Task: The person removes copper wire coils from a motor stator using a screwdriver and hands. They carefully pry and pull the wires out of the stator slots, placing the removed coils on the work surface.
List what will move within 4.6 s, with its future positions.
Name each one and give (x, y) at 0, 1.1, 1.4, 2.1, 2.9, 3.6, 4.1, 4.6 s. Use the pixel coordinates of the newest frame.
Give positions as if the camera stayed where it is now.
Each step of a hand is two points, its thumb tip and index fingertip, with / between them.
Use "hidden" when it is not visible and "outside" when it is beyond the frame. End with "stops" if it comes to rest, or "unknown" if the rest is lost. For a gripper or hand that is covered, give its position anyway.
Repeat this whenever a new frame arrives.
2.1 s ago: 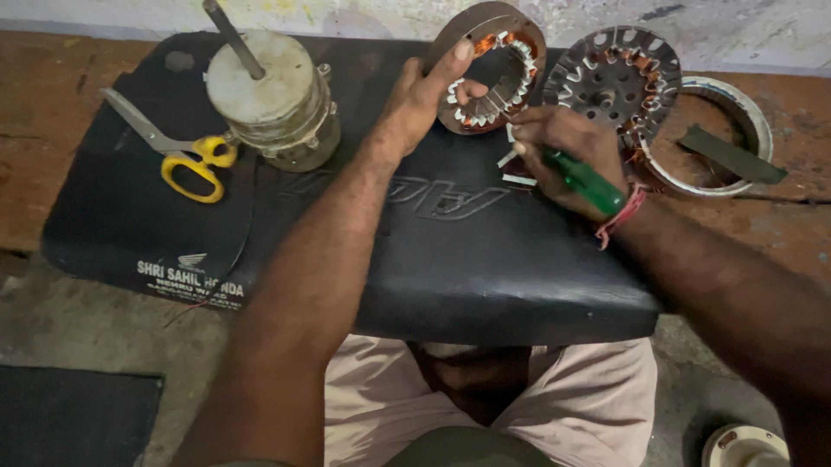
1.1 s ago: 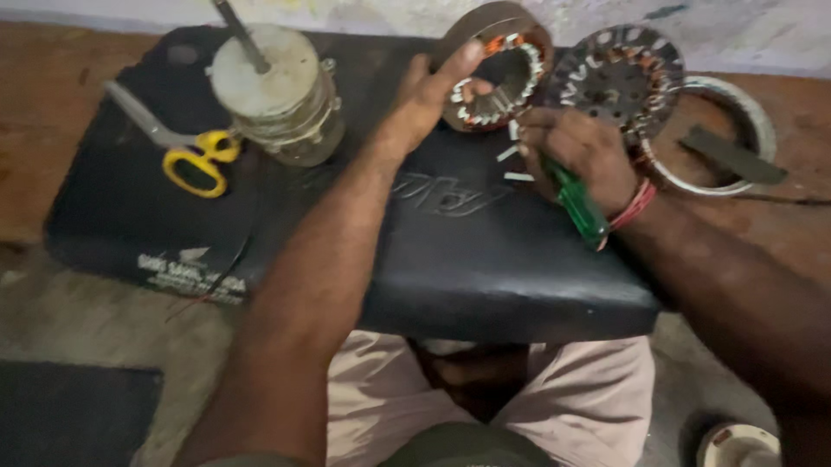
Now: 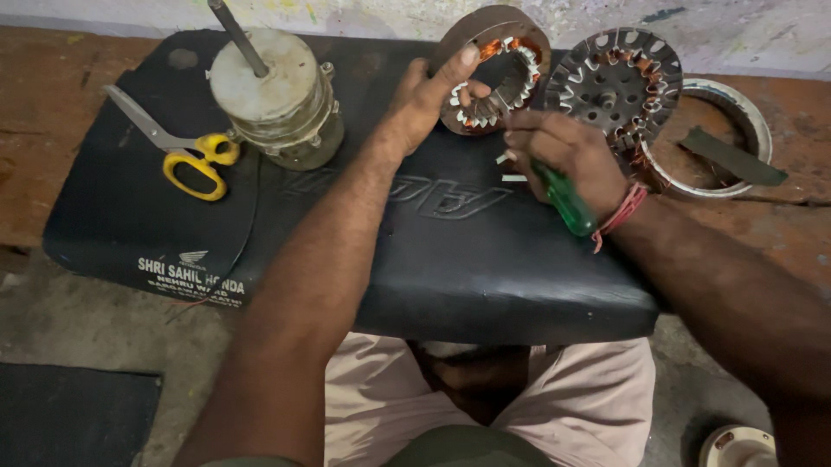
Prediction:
green-handled screwdriver: (540, 169) (486, 166) stops
left hand: (465, 62)/(441, 72) (475, 78)/(471, 99) (479, 84)/(480, 105) (478, 90)/(479, 102) (467, 77)/(466, 63) (462, 71)/(476, 65) (468, 74)/(472, 84) (461, 73)/(472, 66)
right hand: (516, 149)/(513, 135) (518, 246)/(516, 228) (509, 256)/(506, 236) (510, 121)/(510, 104) (535, 149)/(544, 141) (485, 168)/(493, 162) (476, 153)/(487, 138) (481, 147)/(497, 135)

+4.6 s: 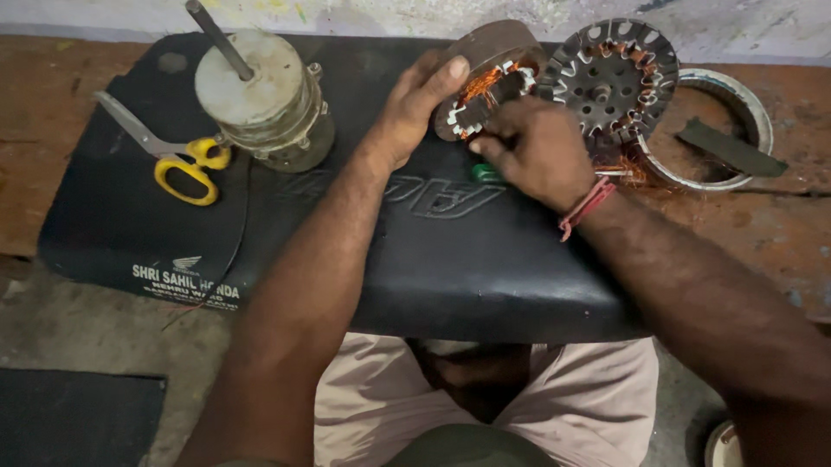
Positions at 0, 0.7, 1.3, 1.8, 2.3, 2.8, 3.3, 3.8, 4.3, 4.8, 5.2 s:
left hand: (456, 70)/(469, 62) (458, 76)/(479, 76) (459, 75)/(481, 83) (459, 76)/(479, 83) (456, 82)/(475, 87) (455, 76)/(476, 93) (452, 83)/(473, 86) (452, 80)/(472, 86) (444, 82)/(466, 74) (447, 80)/(463, 84) (446, 80)/(466, 71)
right hand: (479, 145)/(495, 132) (484, 109)/(492, 103) (490, 111)/(504, 102) (488, 110)/(503, 107) (484, 111)/(498, 103) (489, 102)/(502, 98) (477, 138)/(475, 125) (485, 122)/(490, 116) (476, 137)/(482, 121) (477, 122)/(485, 117) (478, 107)/(487, 105)

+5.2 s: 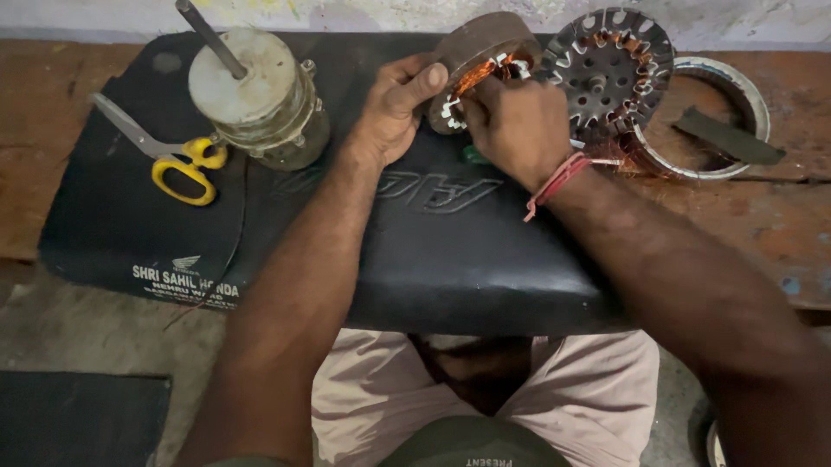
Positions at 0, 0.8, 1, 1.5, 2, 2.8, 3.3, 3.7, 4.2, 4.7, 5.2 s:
ring-shaped motor stator: (483, 67) (477, 71) (481, 72) (481, 75) (464, 77) (451, 57) (458, 58) (462, 59) (469, 65) (482, 63) (482, 62)
bundle of copper wire: (487, 75) (541, 109) (556, 102) (632, 63) (663, 53) (543, 156) (567, 128) (575, 141) (492, 198) (476, 219) (532, 191)
left hand: (435, 73)/(457, 64) (432, 74)/(451, 71) (433, 77)/(455, 68) (438, 74)/(448, 81) (435, 45)/(436, 81) outside/(432, 32) outside/(436, 29) outside/(445, 38) (463, 21)/(461, 38) (494, 37)/(480, 33) (490, 34)/(479, 30)
right hand: (468, 100)/(478, 98) (568, 147)/(553, 119) (572, 141)/(562, 112) (669, 63)/(655, 106) (717, 40)/(685, 58) (540, 182)/(532, 153) (559, 137)/(592, 133) (573, 177)/(585, 141) (543, 204)/(506, 107) (523, 223)/(528, 210) (473, 272)/(452, 194)

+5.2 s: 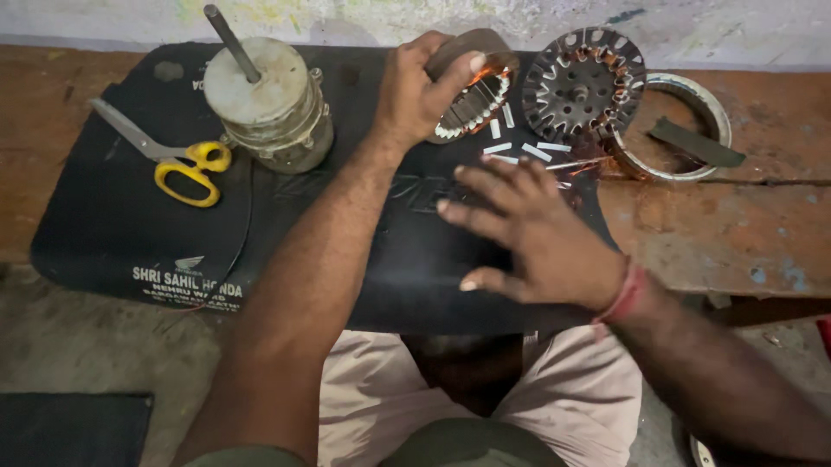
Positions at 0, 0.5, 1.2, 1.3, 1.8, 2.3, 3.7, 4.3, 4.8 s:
green-handled screwdriver: (552, 166) (552, 166) (552, 166) (552, 166) (552, 166) hidden (349, 178) (343, 186) (343, 186)
bundle of copper wire: (517, 205) (575, 176) (546, 177) (536, 180) (500, 122) (529, 165) (587, 120) (560, 130) (512, 151)
left hand: (477, 59)/(466, 54) (477, 59)/(469, 48) (543, 191)/(589, 144) (538, 198)/(570, 127) (512, 128)/(498, 108) (543, 215)/(552, 105) (342, 195)/(326, 181) (509, 232)/(452, 114) (535, 146)/(532, 125)
right hand: (464, 283)/(443, 208) (539, 215)/(560, 178) (544, 185)/(548, 161) (515, 210)/(530, 171) (555, 225)/(576, 161) (541, 150)/(546, 106) (577, 132)/(593, 102) (549, 148)/(558, 107) (498, 191)/(512, 132)

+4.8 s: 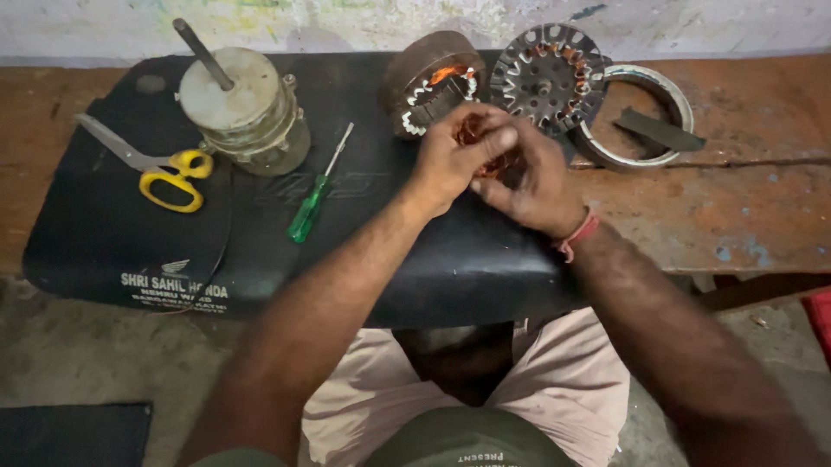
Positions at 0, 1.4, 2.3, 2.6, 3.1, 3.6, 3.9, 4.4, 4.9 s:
bundle of copper wire: (487, 145) (507, 164) (486, 170) (479, 171) (517, 150) (510, 186) (504, 164) (496, 157) (487, 149)
left hand: (509, 139)/(506, 120) (542, 205)/(513, 111) (498, 157)/(496, 134) (487, 163)/(498, 133) (535, 229)/(512, 100) (522, 200)/(539, 141) (509, 167)/(521, 122) (482, 136)/(492, 132) (496, 169)/(513, 133)
right hand: (476, 185)/(485, 127) (491, 171)/(499, 136) (432, 231)/(444, 139) (456, 195)/(474, 114) (494, 152)/(516, 139) (516, 170)/(497, 173) (516, 151)/(504, 152) (444, 233)/(463, 127) (476, 167)/(487, 106)

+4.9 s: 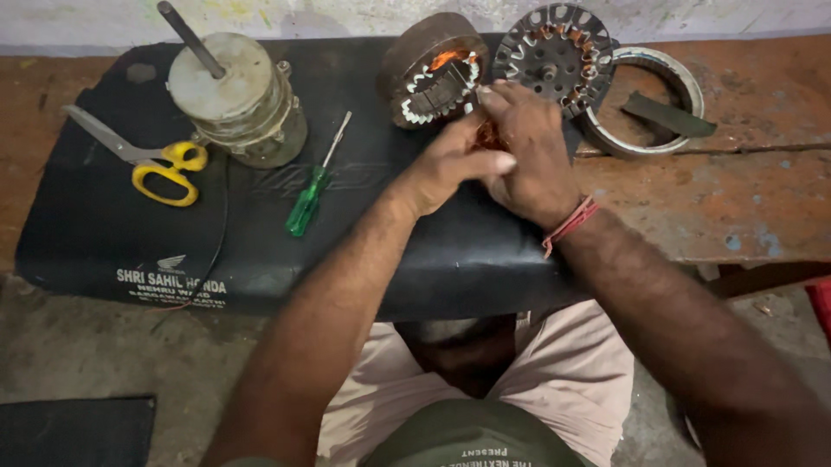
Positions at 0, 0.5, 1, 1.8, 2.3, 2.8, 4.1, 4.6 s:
ring-shaped motor stator: (434, 70) (434, 70) (434, 70) (439, 76) (447, 79) stops
bundle of copper wire: (490, 136) hidden hidden (530, 139) (528, 158) hidden hidden hidden
left hand: (499, 157)/(517, 119) (489, 144)/(504, 127) (511, 157)/(515, 148) (445, 65)/(414, 44) (458, 64)/(425, 48) (451, 65)/(424, 52) (425, 69)/(422, 48) (431, 71)/(431, 54)
right hand: (478, 155)/(490, 91) (448, 215)/(457, 128) (487, 147)/(487, 106) (518, 148)/(518, 143) (520, 168)/(513, 153) (513, 142)/(531, 172) (539, 133)/(546, 123) (535, 125)/(555, 121)

